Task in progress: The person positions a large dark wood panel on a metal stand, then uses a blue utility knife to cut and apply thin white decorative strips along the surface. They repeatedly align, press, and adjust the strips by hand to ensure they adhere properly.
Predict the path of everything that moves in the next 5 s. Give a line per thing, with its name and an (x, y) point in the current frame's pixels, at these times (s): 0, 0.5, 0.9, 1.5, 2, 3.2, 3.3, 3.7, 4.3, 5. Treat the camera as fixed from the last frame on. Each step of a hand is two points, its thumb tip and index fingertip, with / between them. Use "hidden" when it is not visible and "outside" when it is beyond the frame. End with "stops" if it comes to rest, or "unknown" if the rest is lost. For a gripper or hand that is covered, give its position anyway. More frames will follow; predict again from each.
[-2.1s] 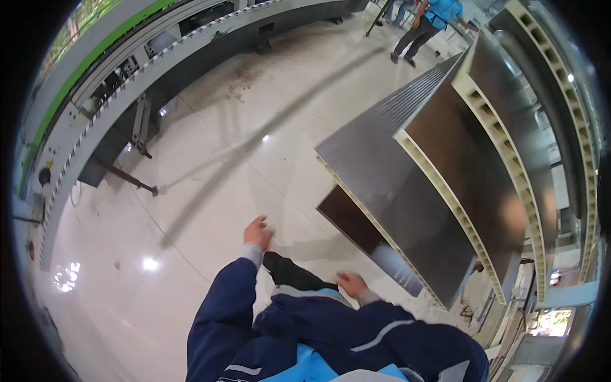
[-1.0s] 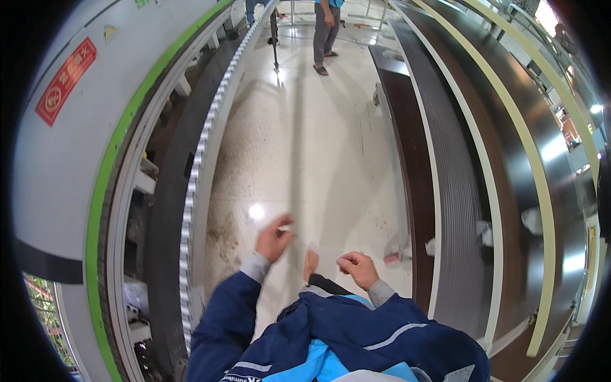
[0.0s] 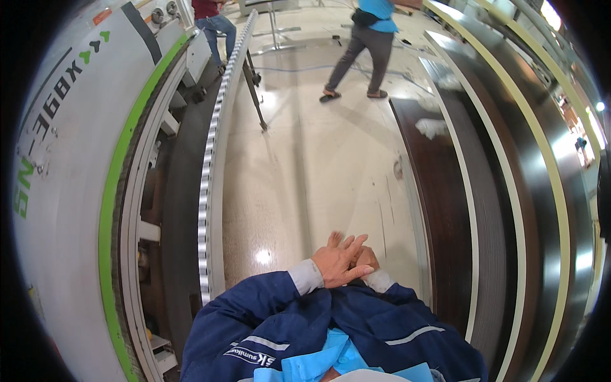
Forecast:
left hand: (365, 269)/(360, 233) (312, 106)/(310, 111) (312, 62)/(311, 60) (292, 29)/(291, 30) (270, 12)/(270, 13) (246, 3)/(244, 9) (248, 3)/(247, 9) (248, 1)/(244, 6) outside/(246, 4) outside
right hand: (344, 267)/(345, 264) (329, 124)/(331, 130) (380, 124)/(384, 127) (339, 63)/(342, 64) (305, 29)/(305, 31) outside outside outside outside outside

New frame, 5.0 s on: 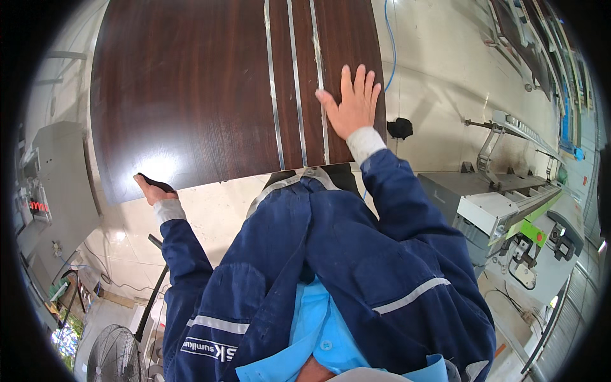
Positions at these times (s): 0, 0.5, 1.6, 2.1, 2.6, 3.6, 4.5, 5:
dark wood panel with silver strips: (234, 53) (234, 53) outside outside hidden hidden outside (502, 8)
left hand: (135, 175)/(145, 166) (134, 175)/(143, 167) (134, 185)/(145, 168) (187, 159)/(199, 140) (234, 70)/(237, 67) (442, 12)/(421, 12) (497, 70)/(481, 65) (514, 92)/(500, 87)
right hand: (321, 94)/(349, 67) (319, 50)/(355, 31) (408, 129)/(396, 119) (479, 101)/(469, 93) (493, 54)/(485, 44) (488, 12)/(481, 5) (499, 33)/(494, 29) (512, 49)/(508, 46)

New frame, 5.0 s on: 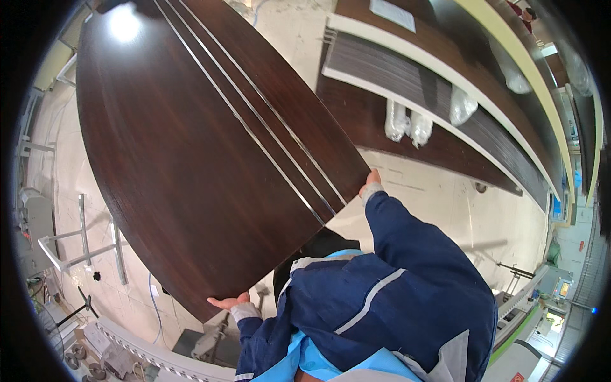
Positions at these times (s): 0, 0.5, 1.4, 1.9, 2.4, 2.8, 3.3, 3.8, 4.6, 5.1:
dark wood panel with silver strips: (196, 129) (264, 155) (406, 192) (450, 206) (476, 227) (488, 235) (490, 222) (507, 216) (524, 200) (524, 197)
left hand: (206, 298)/(216, 281) (289, 316)/(292, 299) (416, 304)/(410, 290) (460, 291)/(452, 281) (484, 288)/(475, 280) (489, 286)/(481, 278) (507, 261)/(499, 254) (507, 266)/(497, 268) (531, 202)/(525, 199) (513, 246)/(507, 247)
right hand: (372, 168)/(361, 166) (423, 179)/(414, 177) (480, 181)/(472, 181) (500, 178)/(493, 178) (514, 186)/(508, 183) (523, 188)/(515, 187) (514, 227)/(504, 238) (520, 210)/(511, 219) (523, 196)/(516, 200) (522, 180)/(515, 182)

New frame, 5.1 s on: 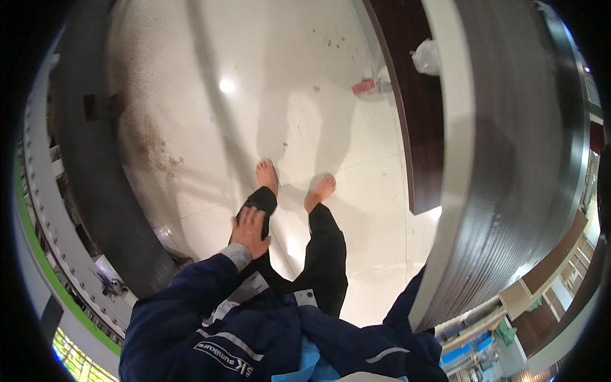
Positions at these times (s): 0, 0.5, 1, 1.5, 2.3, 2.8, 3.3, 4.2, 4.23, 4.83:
dark wood panel with white strips: (415, 95) outside (371, 9) (325, 14) outside outside hidden hidden hidden hidden
left hand: (271, 238)/(264, 212) (265, 240)/(254, 218) (310, 212)/(304, 198) (247, 161)/(249, 167) (163, 99)/(183, 120) (118, 42)/(127, 64) (129, 8)/(133, 27) unknown
right hand: (451, 213)/(436, 201) (449, 199)/(439, 191) (392, 201)/(378, 190) (383, 196)/(359, 191) (387, 130)/(365, 120) (295, 34)/(285, 46) outside/(256, 3) outside outside unknown

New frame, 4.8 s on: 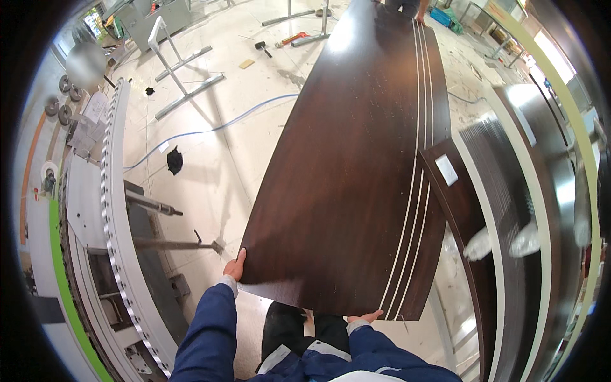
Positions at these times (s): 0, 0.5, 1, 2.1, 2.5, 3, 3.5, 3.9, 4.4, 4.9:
dark wood panel with white strips: (363, 143) (331, 93) (279, 22) outside outside (177, 4) (175, 9) (176, 18) (171, 27) (173, 19)
left hand: (243, 249)/(239, 262) (218, 153)/(211, 176) (196, 70)/(193, 86) (173, 17)/(171, 27) (156, 25)/(154, 35) (139, 34)/(138, 43) (138, 34)/(139, 42) (141, 29)/(142, 36) (143, 30)/(146, 34) (135, 31)/(133, 38)
right hand: (384, 310)/(370, 304) (359, 244)/(345, 243) unknown

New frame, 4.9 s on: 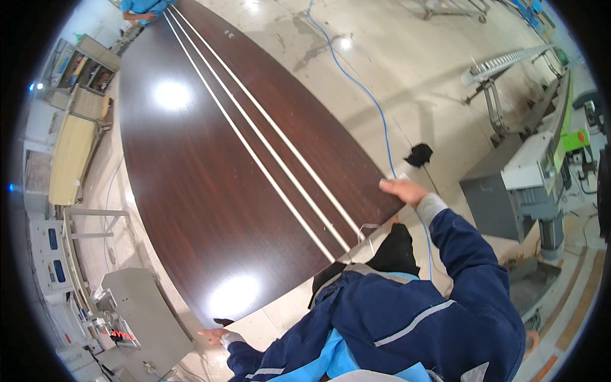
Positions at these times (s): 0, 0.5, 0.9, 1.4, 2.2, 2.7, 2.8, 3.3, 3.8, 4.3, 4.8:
dark wood panel with white strips: (229, 148) (254, 151) (233, 151) (218, 142) (210, 154) (215, 172) (200, 203) stops
left hand: (196, 326)/(208, 333) (255, 289)/(265, 275) (238, 302)/(251, 293) (251, 300)/(259, 287) (249, 304)/(253, 293) (251, 310)/(270, 325) (254, 309)/(265, 330) (217, 97)/(196, 112) (225, 56)/(206, 63) (248, 39)/(241, 45) outside
right hand: (384, 182)/(380, 188) (366, 195)/(361, 198) (349, 223)/(352, 223) (352, 177)/(342, 197) (333, 151)/(327, 164) (433, 162)/(433, 170) (421, 140)/(422, 146) (382, 52)/(383, 57) (355, 37)/(359, 41) outside (343, 10)/(346, 12)

